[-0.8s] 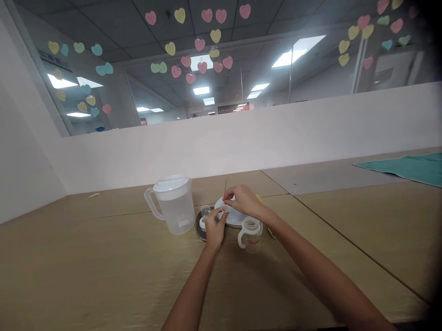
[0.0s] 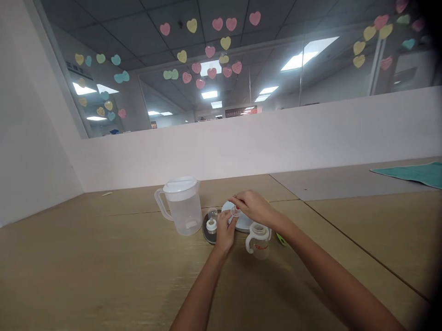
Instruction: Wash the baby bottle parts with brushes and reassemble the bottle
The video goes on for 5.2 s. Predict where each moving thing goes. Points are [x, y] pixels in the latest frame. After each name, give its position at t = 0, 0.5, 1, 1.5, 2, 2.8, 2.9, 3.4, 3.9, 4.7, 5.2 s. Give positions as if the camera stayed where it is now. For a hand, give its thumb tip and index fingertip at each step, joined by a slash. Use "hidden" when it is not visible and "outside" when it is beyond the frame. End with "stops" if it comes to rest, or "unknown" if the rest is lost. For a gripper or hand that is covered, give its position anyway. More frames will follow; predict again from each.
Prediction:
thin wire straw brush: [230, 199] [232, 201] [234, 204] [236, 206] [239, 201] [254, 178] [256, 186] [250, 211] [249, 213] [249, 216] hidden
clear weighted bottle straw: [234, 213] [230, 217] [230, 218] [230, 215] [238, 216] [240, 221] [240, 221] [233, 220] [235, 216] [251, 203] [254, 215]
left hand: [236, 216]/[239, 213] [235, 214]/[238, 213] [236, 215]/[239, 217] [236, 213]/[239, 212] [242, 219]/[244, 220] [244, 219]/[246, 221] [243, 219]/[245, 220] [236, 217]/[238, 214] [237, 220]/[237, 218] [215, 221]/[216, 216] [213, 224]/[216, 222]
right hand: [230, 198]/[238, 211] [230, 207]/[237, 218] [229, 208]/[237, 218] [231, 210]/[229, 208] [234, 201]/[237, 204] [268, 166]/[266, 168] [266, 172]/[266, 175] [255, 196]/[254, 191] [238, 215]/[237, 216] [246, 186]/[245, 190] [248, 212]/[248, 214]

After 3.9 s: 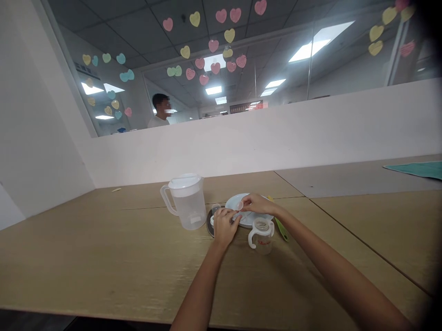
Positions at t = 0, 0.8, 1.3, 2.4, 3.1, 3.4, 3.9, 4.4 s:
clear weighted bottle straw: [238, 211] [254, 199] [257, 211] [252, 213] hidden hidden hidden hidden
white collar with nipple: [213, 221] hidden hidden [244, 211] [228, 209] [233, 207] [252, 195] [252, 216]
left hand: [240, 215]/[240, 214] [219, 217]/[220, 212] [217, 219]/[219, 217] [245, 218]/[251, 212] [220, 207]/[218, 207] [227, 212]/[228, 211] [264, 231]/[240, 201] [264, 237]/[247, 201]
right hand: [241, 211]/[240, 212] [249, 182]/[248, 187] [250, 208]/[251, 210] [254, 212]/[242, 211] [224, 212]/[224, 206] [228, 210]/[230, 203] [245, 204]/[249, 197] [259, 223]/[248, 216]

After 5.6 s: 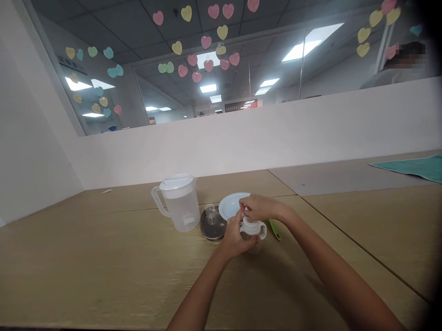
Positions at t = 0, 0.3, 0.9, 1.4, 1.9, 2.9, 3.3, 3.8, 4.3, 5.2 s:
clear bottle cap: [211, 213] [211, 213] [211, 213] [211, 213] [211, 213] [210, 204] [252, 217] stops
left hand: [257, 237]/[248, 210] [256, 237]/[251, 213] [255, 239]/[252, 213] [255, 237]/[254, 217] [235, 219]/[235, 206] [216, 209]/[210, 198] [252, 228]/[251, 210] [251, 227]/[247, 209] stops
right hand: [248, 213]/[247, 215] [244, 216]/[244, 211] [245, 222]/[247, 215] [253, 226]/[250, 219] [252, 228]/[250, 219] [251, 229]/[248, 216] [251, 228]/[252, 208] [251, 229]/[253, 206] [250, 228]/[252, 214] [250, 227]/[252, 218]

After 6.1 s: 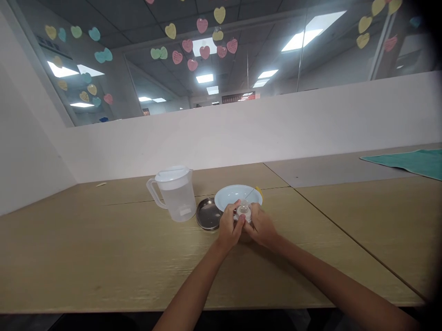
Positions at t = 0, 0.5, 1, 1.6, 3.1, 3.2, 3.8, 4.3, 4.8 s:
left hand: [242, 216]/[239, 202] [241, 218]/[233, 198] [250, 229]/[234, 197] [253, 229]/[236, 199] stops
right hand: [243, 217]/[248, 215] [242, 218]/[247, 214] [244, 219]/[243, 207] [246, 216]/[246, 209] [254, 202]/[246, 205] [251, 207]/[245, 207] [252, 213]/[244, 202] [251, 213]/[250, 191] [246, 216]/[244, 203]

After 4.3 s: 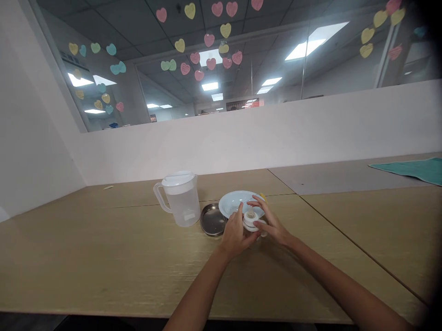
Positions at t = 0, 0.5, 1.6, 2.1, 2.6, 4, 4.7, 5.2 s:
white collar with nipple: [251, 219] [250, 218] [259, 205] [284, 190] [274, 199] [265, 202] [261, 201] [245, 209]
left hand: [260, 233]/[242, 203] [259, 234]/[243, 204] [260, 234]/[243, 204] [261, 235]/[245, 205] [261, 234]/[246, 205] [251, 227]/[244, 206] [243, 218]/[238, 203] [224, 208]/[219, 199]
right hand: [256, 220]/[255, 197] [251, 222]/[249, 209] [260, 213]/[261, 198] [281, 193]/[284, 191] [267, 202]/[278, 195] [262, 207]/[267, 206] [266, 209]/[257, 203] [262, 212]/[255, 208]

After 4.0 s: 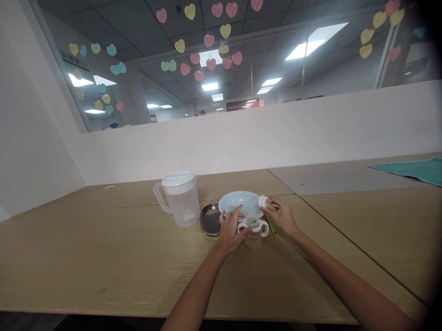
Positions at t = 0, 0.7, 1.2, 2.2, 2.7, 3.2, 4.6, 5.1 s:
translucent plastic pitcher: [182, 199] [182, 199] [182, 199] [182, 199] [179, 196] [203, 192] [190, 188] [182, 191]
white collar with nipple: [264, 202] [261, 201] [245, 209] [242, 208] [245, 212] stops
left hand: [251, 227]/[243, 206] [243, 218]/[238, 203] [224, 208]/[219, 199] [199, 205]/[177, 202] [195, 205]/[168, 204] [206, 208]/[192, 194] [201, 204]/[175, 197] [196, 205]/[169, 201]
right hand: [262, 207]/[267, 206] [266, 209]/[257, 203] [262, 212]/[255, 209] [246, 206]/[250, 210] [252, 206]/[252, 207] [257, 210]/[260, 221] [257, 214]/[260, 223] [272, 200]/[267, 207]

